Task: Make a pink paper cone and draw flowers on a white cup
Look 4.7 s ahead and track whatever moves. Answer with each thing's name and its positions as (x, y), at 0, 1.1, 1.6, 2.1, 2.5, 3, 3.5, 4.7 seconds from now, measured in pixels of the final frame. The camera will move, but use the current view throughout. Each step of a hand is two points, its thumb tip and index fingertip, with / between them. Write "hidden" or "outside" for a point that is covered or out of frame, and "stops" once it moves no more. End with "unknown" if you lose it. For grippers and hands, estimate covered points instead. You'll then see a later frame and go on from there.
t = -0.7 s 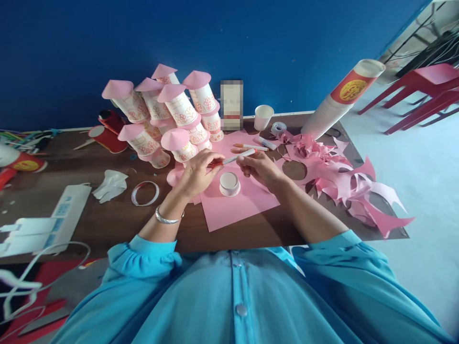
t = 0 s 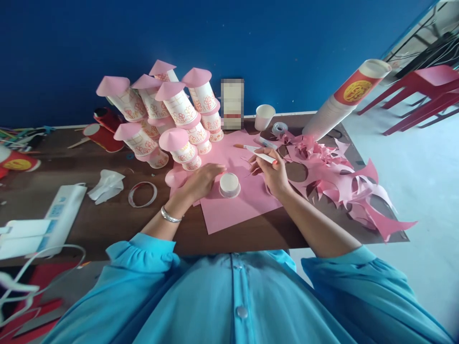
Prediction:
white marker with red end: (263, 157) (266, 177) (272, 188) (267, 193) (267, 195) (267, 195) (270, 192) (265, 195)
white paper cup with flower drawings: (229, 185) (231, 174) (234, 175) stops
left hand: (214, 175)/(226, 172) (224, 165)/(238, 168) (236, 188)/(241, 172) (238, 187)/(243, 164) stops
right hand: (254, 155)/(256, 155) (255, 176)/(254, 173) (251, 183)/(249, 181) (248, 186)/(246, 186) (248, 187)/(246, 187) (249, 185)/(247, 187) (252, 183)/(250, 184) (248, 185)/(246, 186)

